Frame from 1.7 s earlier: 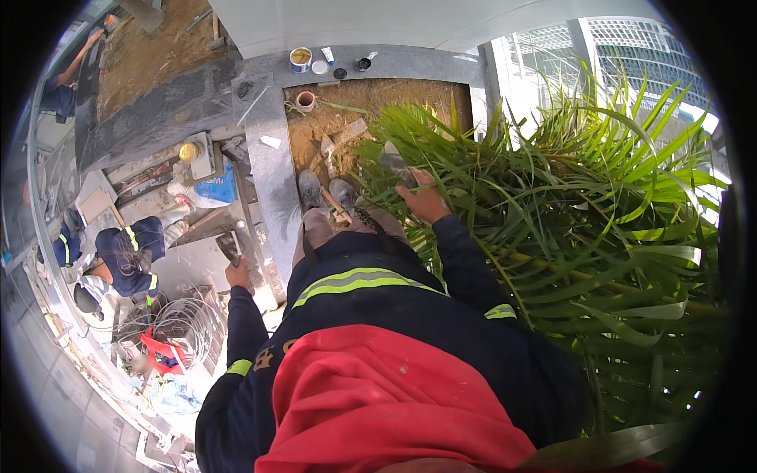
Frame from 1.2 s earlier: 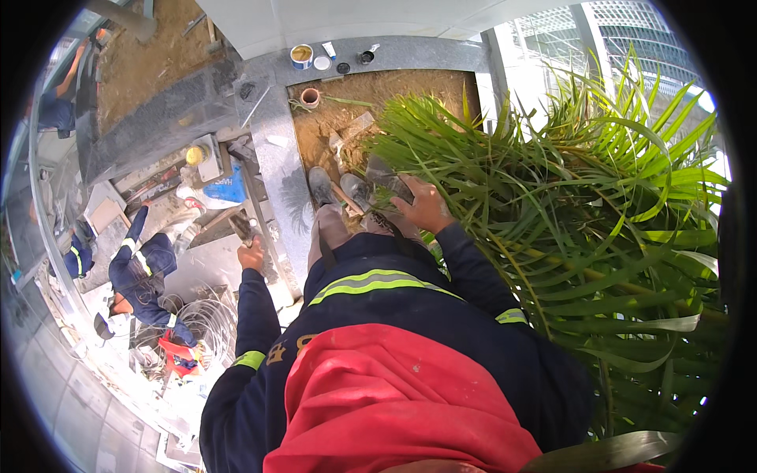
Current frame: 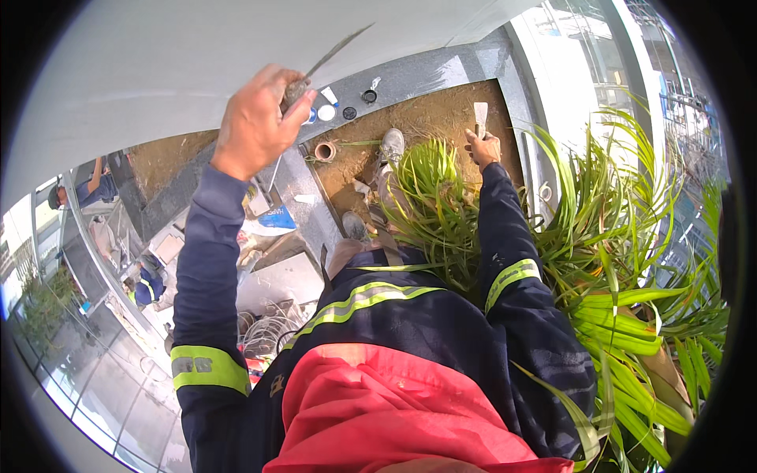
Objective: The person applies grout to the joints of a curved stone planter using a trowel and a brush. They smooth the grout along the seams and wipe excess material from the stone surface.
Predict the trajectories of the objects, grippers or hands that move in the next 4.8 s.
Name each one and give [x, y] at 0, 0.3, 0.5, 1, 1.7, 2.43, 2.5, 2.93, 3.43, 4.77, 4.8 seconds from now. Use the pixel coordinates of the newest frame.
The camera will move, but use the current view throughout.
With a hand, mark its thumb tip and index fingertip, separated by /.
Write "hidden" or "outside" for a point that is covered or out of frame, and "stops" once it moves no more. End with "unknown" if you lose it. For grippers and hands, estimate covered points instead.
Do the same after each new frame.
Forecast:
wide metal putty knife: [317, 67] outside outside outside [363, 120] [379, 86] [378, 86] stops
narrow metal putty knife: [480, 122] [474, 141] [498, 158] [471, 131] [391, 141] [400, 82] [399, 84] [398, 92] stops
round black lid: [349, 114] [349, 114] [349, 114] [349, 114] [349, 114] [349, 114] [349, 114] [349, 114] [343, 114] [366, 112] [371, 106]
left hand: [305, 99]/[291, 85] outside outside outside [364, 160]/[356, 158] [350, 124]/[327, 114] [350, 124]/[326, 115] [353, 117]/[328, 111] [351, 117]/[327, 112] [350, 136]/[328, 129] [352, 139]/[331, 133]
right hand: [462, 131]/[466, 135] [470, 156]/[481, 159] [481, 166]/[487, 178] [456, 143]/[461, 154] [379, 150]/[382, 149] [394, 92]/[405, 91] [396, 93]/[406, 94] [395, 139]/[404, 141] [374, 128]/[381, 129] [366, 108]/[368, 107] [367, 106]/[371, 104]

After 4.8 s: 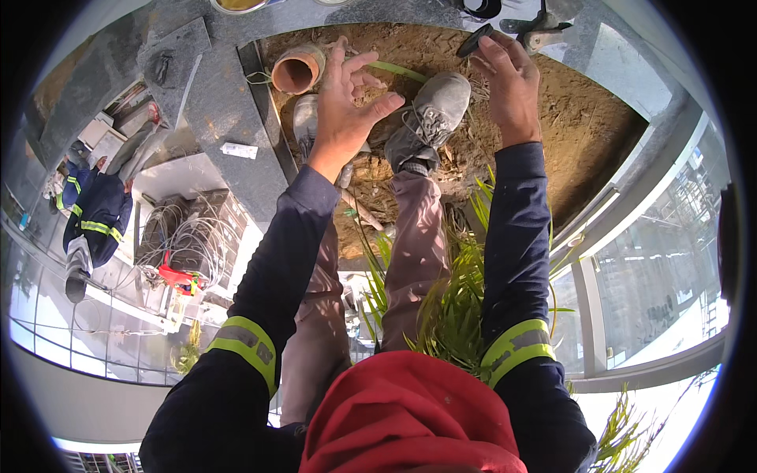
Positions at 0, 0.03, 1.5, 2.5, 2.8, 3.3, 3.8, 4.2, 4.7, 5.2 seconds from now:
round black lid: [473, 41] [493, 36] [502, 6] [487, 9] [483, 7] [483, 2] stops
left hand: [407, 95]/[346, 32] [409, 105]/[350, 43] [472, 33]/[473, 8] outside outside outside outside outside [468, 13]/outside [460, 8]/outside
right hand: [489, 40]/[482, 32] [493, 38]/[494, 28] [495, 16]/outside [508, 4]/[495, 7] [490, 4]/[482, 15] [474, 12]/[483, 14] outside/[479, 14] outside/[476, 4] [488, 4]/[485, 3] [472, 11]/[481, 10]

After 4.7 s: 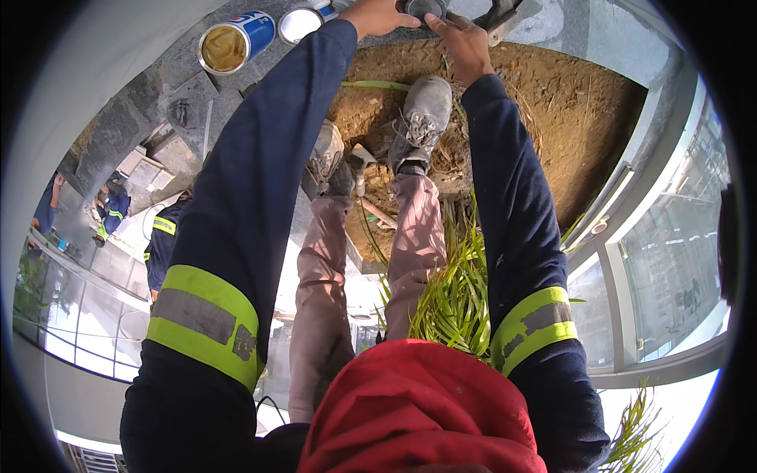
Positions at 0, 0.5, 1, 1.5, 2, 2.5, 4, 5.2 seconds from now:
round black lid: [423, 7] [422, 8] [423, 10] [422, 12] [437, 10] [440, 15] [237, 138] [237, 138]
small black jar: [423, 18] [422, 19] [423, 18] [423, 21] [439, 17] [443, 22] [236, 145] [236, 145]
left hand: [417, 24]/[421, 7] [410, 22]/outside [407, 3]/outside [410, 8]/[406, 1] [368, 51]/[358, 34] [325, 166]/[322, 150] [220, 213]/[272, 180] [287, 323]/[286, 306]
right hand: [431, 10]/[434, 8] [422, 21]/[437, 15] [434, 10]/[440, 13] [437, 11]/[443, 19] [421, 14]/outside [418, 27]/[472, 5] [344, 170]/[286, 172] [478, 343]/[500, 286]

